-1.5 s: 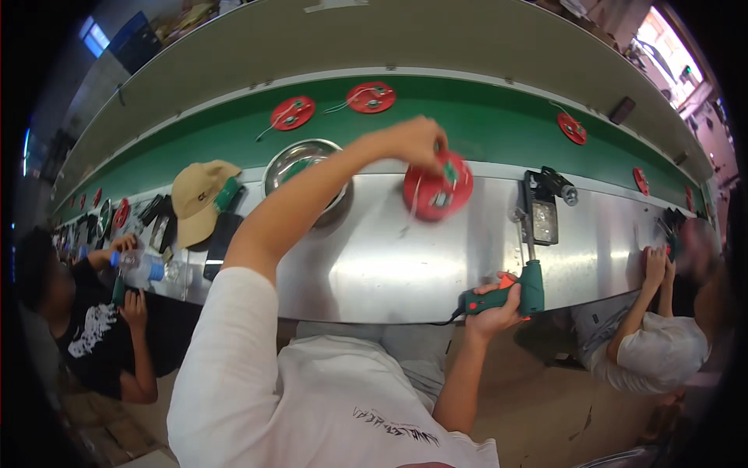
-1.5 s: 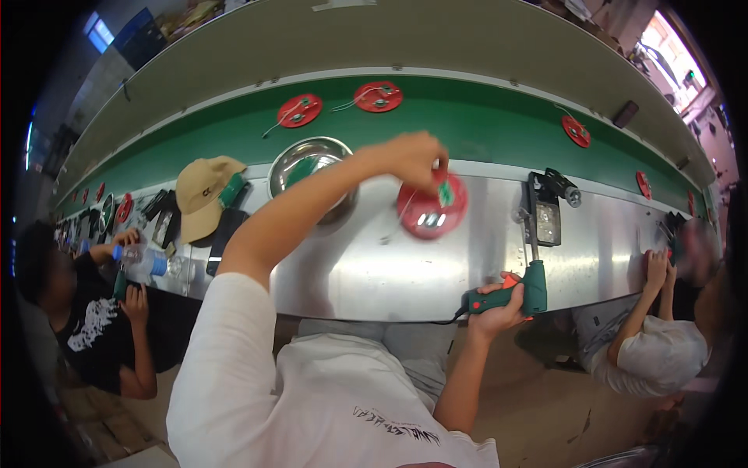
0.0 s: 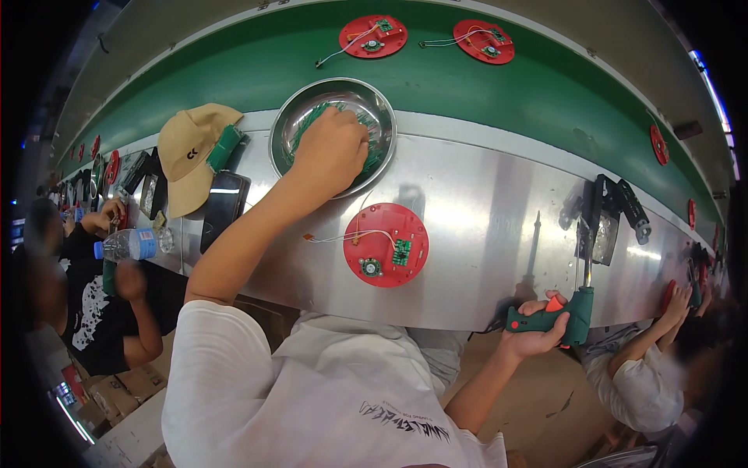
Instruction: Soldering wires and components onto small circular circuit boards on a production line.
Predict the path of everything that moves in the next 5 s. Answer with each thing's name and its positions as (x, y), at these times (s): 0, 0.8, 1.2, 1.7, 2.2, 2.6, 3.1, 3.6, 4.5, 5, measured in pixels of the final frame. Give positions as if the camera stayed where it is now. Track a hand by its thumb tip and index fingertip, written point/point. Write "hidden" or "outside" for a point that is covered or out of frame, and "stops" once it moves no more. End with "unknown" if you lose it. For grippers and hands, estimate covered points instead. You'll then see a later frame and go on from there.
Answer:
green soldering gun: (575, 314) (528, 324) (470, 331) (475, 330) (493, 331) (495, 334) (485, 341) (478, 339) (550, 311) (573, 303)
thin green wire: hidden (377, 232) (393, 250) (396, 245) (398, 244) (398, 244) (397, 246) (399, 246) hidden hidden
left hand: (362, 143)/(360, 141) (368, 234)/(371, 226) (387, 251)/(386, 247) (389, 247)/(387, 243) (391, 247)/(389, 243) (391, 247)/(390, 244) (388, 248)/(390, 243) (386, 252)/(391, 247) (386, 255)/(389, 240) (376, 276)/(407, 225)
right hand: (570, 315)/(557, 294) (506, 334)/(515, 301) (444, 340)/(455, 331) (452, 337)/(456, 321) (470, 341)/(475, 310) (469, 344)/(483, 306) (458, 346)/(471, 316) (453, 347)/(463, 318) (532, 318)/(534, 289) (565, 308)/(549, 287)

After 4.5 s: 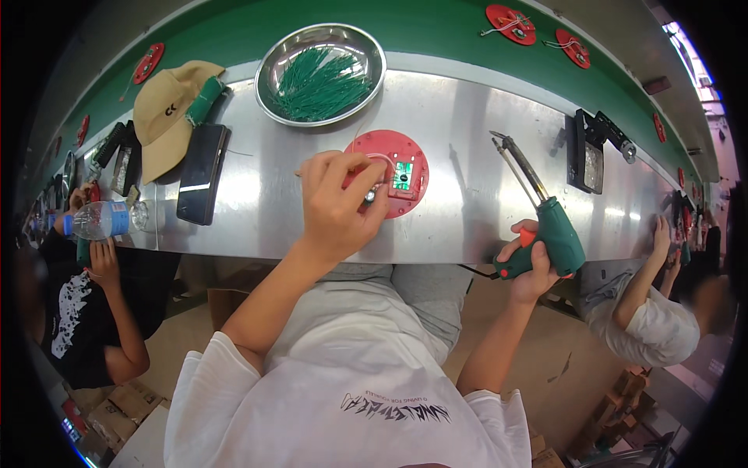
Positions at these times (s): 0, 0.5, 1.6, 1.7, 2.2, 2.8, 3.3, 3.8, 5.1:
green soldering gun: (556, 234) (574, 232) (548, 250) (542, 240) (554, 221) (578, 241) (576, 240) (578, 239) (516, 255)
red disc with circuit board: (386, 173) (391, 178) (510, 25) stops
red disc with circuit board: (511, 23) (511, 23) (544, 48) (524, 39) (464, 108) (422, 182) (399, 185) stops
thin green wire: hidden hidden hidden hidden hidden hidden hidden (322, 55) (405, 189)
left hand: (381, 191)/(384, 170) (372, 214)/(402, 153) (548, 48)/(530, 34) (532, 38)/(517, 30) (461, 74)/(450, 72) (406, 175)/(405, 167) (331, 78)/(326, 79) (322, 59)/(323, 58) (395, 199)/(392, 203)
right hand: (541, 242)/(536, 215) (567, 237)/(547, 218) (537, 246)/(533, 229) (536, 238)/(530, 223) (547, 217)/(532, 207) (570, 233)/(557, 222) (571, 239)/(554, 222) (571, 238)/(554, 223) (496, 273)/(494, 243)

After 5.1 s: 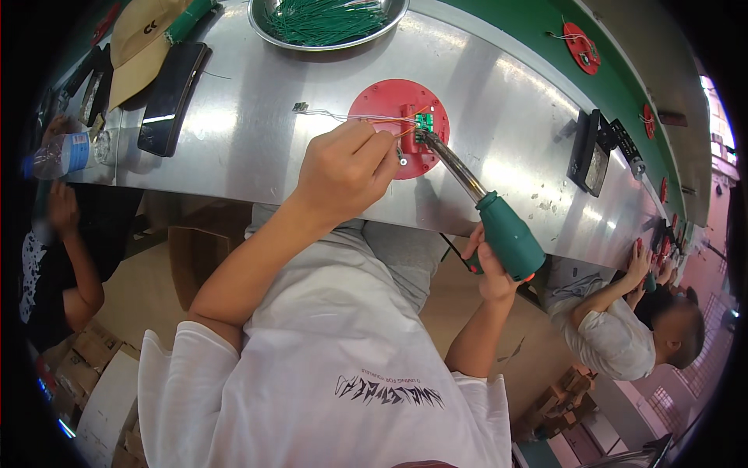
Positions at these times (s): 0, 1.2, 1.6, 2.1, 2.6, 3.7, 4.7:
green soldering gun: (506, 234) (508, 245) (505, 240) (543, 237) (563, 204) (563, 212) (555, 227)
red disc with circuit board: (399, 128) (399, 128) (399, 128) (399, 128) (405, 129) (617, 75) (617, 75)
left hand: (387, 145)/(384, 149) (396, 145)/(407, 135) (401, 143)/(409, 131) (401, 143)/(408, 132) (419, 148)/(431, 119) (408, 128)/(403, 116) (379, 20)/(382, 12)
right hand: (482, 248)/(484, 215) (479, 250)/(483, 224) (479, 251)/(483, 217) (521, 245)/(521, 208) (557, 210)/(532, 189) (558, 215)/(537, 194) (547, 235)/(537, 209)

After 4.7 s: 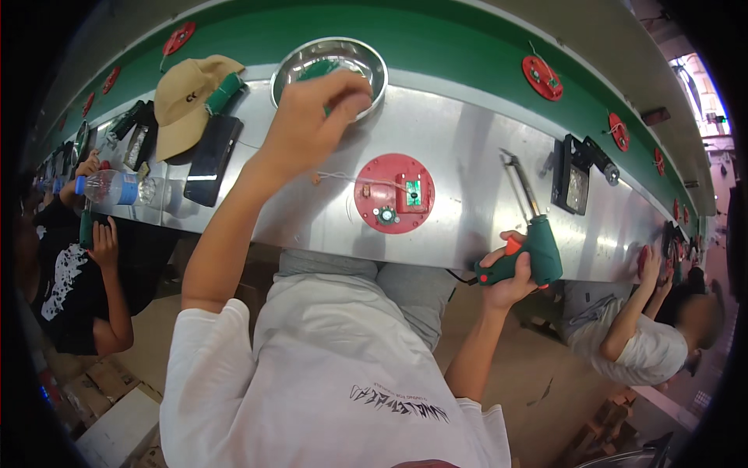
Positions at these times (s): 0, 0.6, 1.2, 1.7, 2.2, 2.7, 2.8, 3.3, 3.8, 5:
green soldering gun: (540, 248) (488, 278) (490, 272) (504, 275) (503, 279) (487, 288) (484, 285) (483, 281) (528, 278) (547, 204)
red disc with circuit board: (394, 193) (394, 193) (394, 193) (394, 193) (394, 193) (394, 193) (394, 193) (394, 193) (394, 193) (381, 201)
thin green wire: (362, 94) (397, 195) (401, 195) (401, 191) (401, 189) (403, 200) (402, 198) (405, 196) (403, 191) hidden
left hand: (361, 101)/(363, 94) (390, 202)/(390, 198) (392, 199)/(392, 196) (392, 200)/(392, 196) (379, 196)/(395, 188) (393, 208)/(397, 200) (394, 207)/(397, 200) (396, 206)/(399, 200) (394, 208)/(397, 203) (411, 204)/(405, 181)
right hand: (533, 256)/(522, 236) (469, 292)/(474, 263) (469, 288)/(470, 263) (479, 289)/(484, 259) (479, 293)/(485, 260) (465, 296)/(471, 273) (462, 297)/(468, 270) (462, 292)/(467, 271) (507, 286)/(508, 259) (549, 203)/(527, 196)

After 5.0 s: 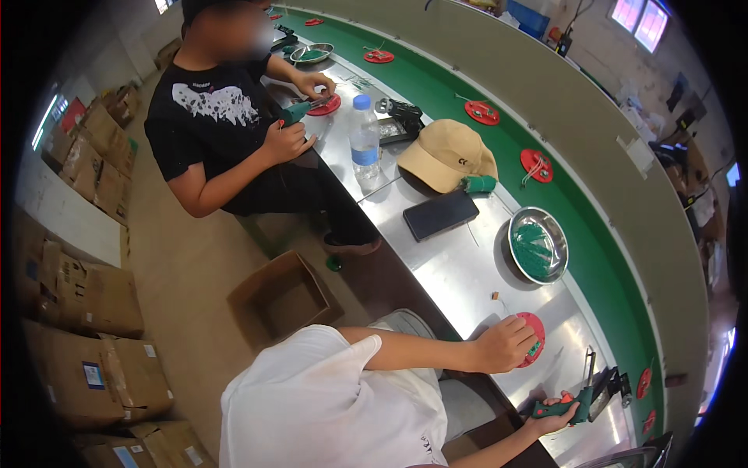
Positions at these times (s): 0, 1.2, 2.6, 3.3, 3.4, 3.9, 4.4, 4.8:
green soldering gun: (579, 404) (573, 415) (576, 407) (575, 417) stops
red disc with circuit board: (522, 339) (638, 311) stops
red disc with circuit board: (536, 165) (570, 191) (523, 335) (522, 329) stops
thin green wire: hidden hidden hidden hidden hidden (550, 247) (542, 239) (548, 273)
left hand: (523, 352)/(533, 338) (568, 190)/(559, 181) (515, 321)/(514, 316) (535, 258)/(534, 254) (533, 257)/(532, 254) (548, 246)/(551, 244) (542, 242)/(539, 241) (543, 274)/(547, 273)
right hand: (580, 404)/(570, 393) (571, 415)/(563, 405) (574, 406)/(567, 394) (571, 417)/(565, 403) (570, 419)/(564, 405) (570, 419)/(565, 404) (570, 418)/(566, 403) (563, 422)/(559, 408)

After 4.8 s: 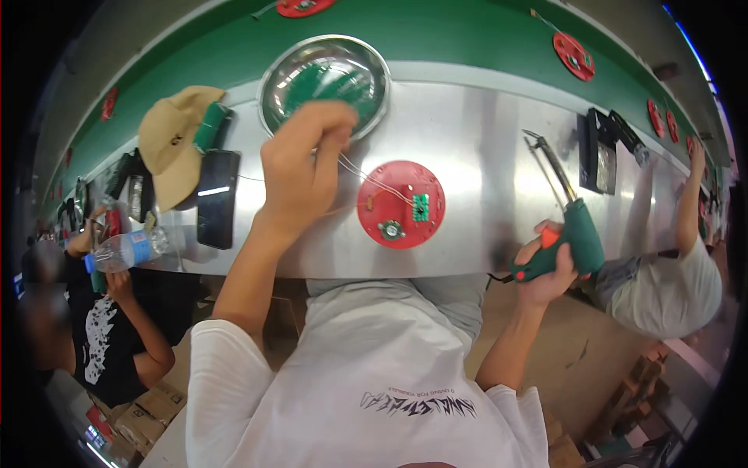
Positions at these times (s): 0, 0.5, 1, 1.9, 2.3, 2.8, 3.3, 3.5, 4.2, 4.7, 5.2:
green soldering gun: (580, 235) (503, 304) (502, 300) (522, 298) (521, 298) (505, 305) (517, 299) (533, 297) (567, 234) (564, 237) (566, 227)
thin green wire: (349, 122) (408, 212) (407, 210) (407, 209) (397, 211) (409, 212) (410, 209) (408, 209) hidden hidden hidden
left hand: (346, 129)/(348, 123) (398, 219)/(397, 216) (399, 215)/(397, 212) (400, 215)/(397, 210) (389, 216)/(391, 206) (401, 217)/(403, 212) (402, 215)/(403, 212) (401, 216)/(403, 212) (366, 269)/(356, 239) (364, 273)/(366, 271) (371, 301)/(372, 299)
right hand: (568, 248)/(552, 226) (470, 312)/(475, 301) (471, 311)/(476, 288) (500, 313)/(492, 280) (498, 313)/(492, 280) (474, 313)/(482, 286) (488, 314)/(488, 284) (513, 311)/(506, 280) (556, 238)/(540, 224) (555, 238)/(540, 226) (558, 230)/(540, 218)

